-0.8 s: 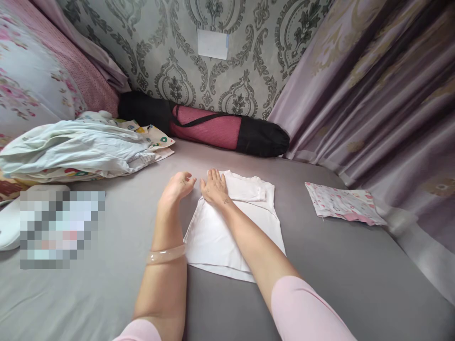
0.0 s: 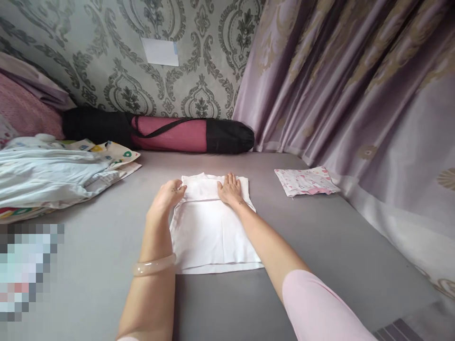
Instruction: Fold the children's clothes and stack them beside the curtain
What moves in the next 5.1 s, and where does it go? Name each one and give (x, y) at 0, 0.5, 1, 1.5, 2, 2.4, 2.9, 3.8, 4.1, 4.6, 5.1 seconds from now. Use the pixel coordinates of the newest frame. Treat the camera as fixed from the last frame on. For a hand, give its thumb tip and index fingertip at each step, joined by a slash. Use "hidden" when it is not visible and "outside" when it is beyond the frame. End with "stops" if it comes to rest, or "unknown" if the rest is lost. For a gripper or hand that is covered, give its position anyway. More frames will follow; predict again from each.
white child's long-sleeved shirt: (213, 223) (218, 221) (219, 222) (219, 226) (216, 222) (218, 223) (218, 222) (223, 226) (224, 238) (223, 224) (221, 206)
left hand: (185, 187)/(184, 187) (202, 185)/(201, 182) (222, 246)/(219, 221) (178, 260)/(189, 248) (205, 254)/(207, 232) (165, 284)/(175, 260) (161, 280)/(170, 268) (157, 278)/(169, 265) (155, 299)/(168, 290) (176, 229)/(172, 229) (182, 192)/(183, 190)
right hand: (219, 182)/(227, 175) (235, 188)/(238, 181) (237, 232)/(231, 212) (261, 268)/(247, 268) (223, 264)/(211, 243) (259, 285)/(241, 276) (274, 260)/(263, 259) (291, 258)/(273, 250) (300, 278)/(281, 271) (276, 222)/(270, 221) (256, 189)/(251, 185)

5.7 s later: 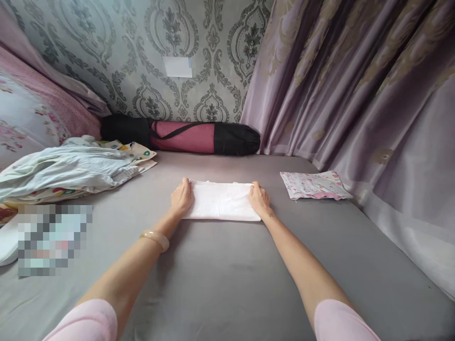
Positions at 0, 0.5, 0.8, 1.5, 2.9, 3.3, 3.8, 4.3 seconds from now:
left hand: (191, 184)/(190, 184) (212, 194)/(212, 188) (217, 198)/(216, 189) (213, 196)/(207, 188) (215, 193)/(214, 184) (216, 197)/(215, 188) (212, 195)/(210, 187) (208, 195)/(205, 189)
right hand: (253, 187)/(252, 186) (237, 192)/(234, 186) (220, 200)/(218, 189) (227, 196)/(234, 186) (229, 194)/(231, 184) (221, 197)/(221, 188) (226, 195)/(227, 186) (228, 197)/(229, 188)

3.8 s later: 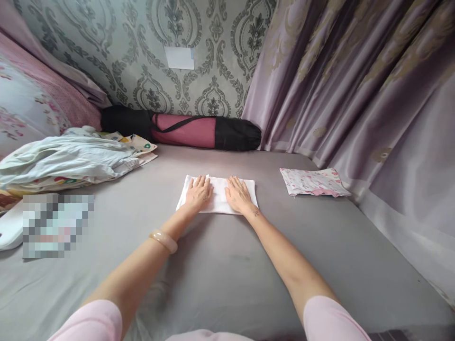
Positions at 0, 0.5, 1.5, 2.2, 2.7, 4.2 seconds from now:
left hand: (211, 188)/(210, 180) (208, 189)/(205, 182) (194, 191)/(188, 182) (195, 189)/(193, 182) (195, 189)/(193, 182) (193, 180)/(195, 178)
right hand: (226, 189)/(226, 181) (228, 191)/(229, 182) (242, 191)/(246, 183) (210, 192)/(213, 181) (219, 190)/(225, 180) (246, 183)/(243, 181)

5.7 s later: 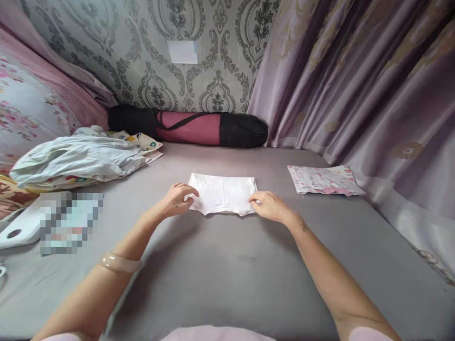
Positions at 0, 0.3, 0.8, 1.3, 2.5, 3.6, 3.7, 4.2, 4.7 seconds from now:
left hand: (190, 198)/(199, 197) (212, 188)/(217, 180) (213, 189)/(213, 181) (212, 188)/(213, 180) (235, 189)/(228, 181) (210, 183)/(202, 176) (206, 183)/(198, 176) (203, 184)/(197, 178) (222, 199)/(219, 188)
right hand: (255, 202)/(246, 203) (227, 188)/(225, 177) (218, 189)/(219, 179) (228, 187)/(232, 179) (244, 188)/(247, 180) unknown

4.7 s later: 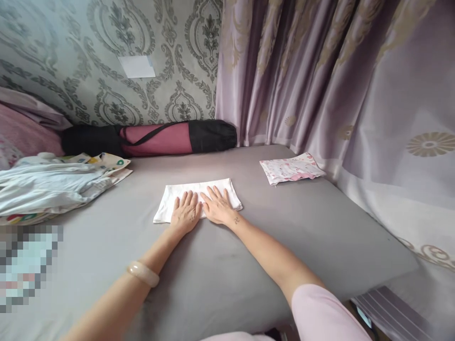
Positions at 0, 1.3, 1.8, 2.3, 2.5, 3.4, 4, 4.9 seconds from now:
white child's long-sleeved shirt: (199, 198) (201, 202) (214, 202) (302, 204) (317, 202) (331, 201) (309, 203) (309, 203)
white child's trousers: (46, 186) (46, 186) (46, 186) (46, 186) (46, 186) (46, 186) (46, 186) (26, 191)
left hand: (200, 205)/(197, 194) (174, 193)/(165, 204) unknown
right hand: (203, 204)/(201, 194) (231, 196)/(231, 193) (239, 196)/(236, 185) (328, 201)/(318, 194) (352, 196)/(340, 191) (285, 202)/(279, 196) (235, 210)/(229, 210) (195, 211)/(196, 217)

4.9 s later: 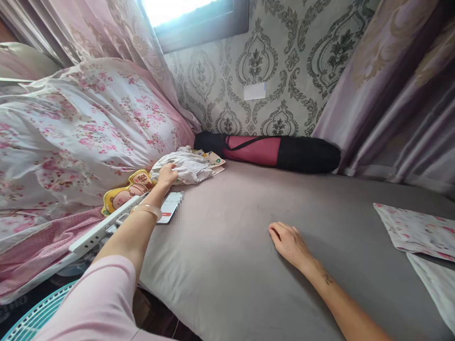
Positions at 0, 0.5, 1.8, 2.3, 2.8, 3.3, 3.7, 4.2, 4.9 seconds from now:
white child's trousers: (183, 168) (185, 167) (279, 186) (303, 197) (304, 195) (312, 210) (309, 206) (292, 199) (277, 208)
left hand: (178, 172)/(178, 166) (176, 169)/(174, 166) (271, 172)/(279, 151) (287, 183)/(304, 158) (256, 155)/(261, 146) (255, 189)/(254, 188) (262, 189)/(260, 189) (262, 189)/(259, 186) (262, 189)/(257, 192)
right hand: (272, 229)/(270, 235) (272, 228)/(269, 234) (278, 223)/(273, 213) (269, 232)/(260, 223) (305, 212)/(304, 200) (313, 219)/(323, 239) (299, 236)/(298, 232) (282, 238)/(281, 233) (301, 214)/(302, 218)

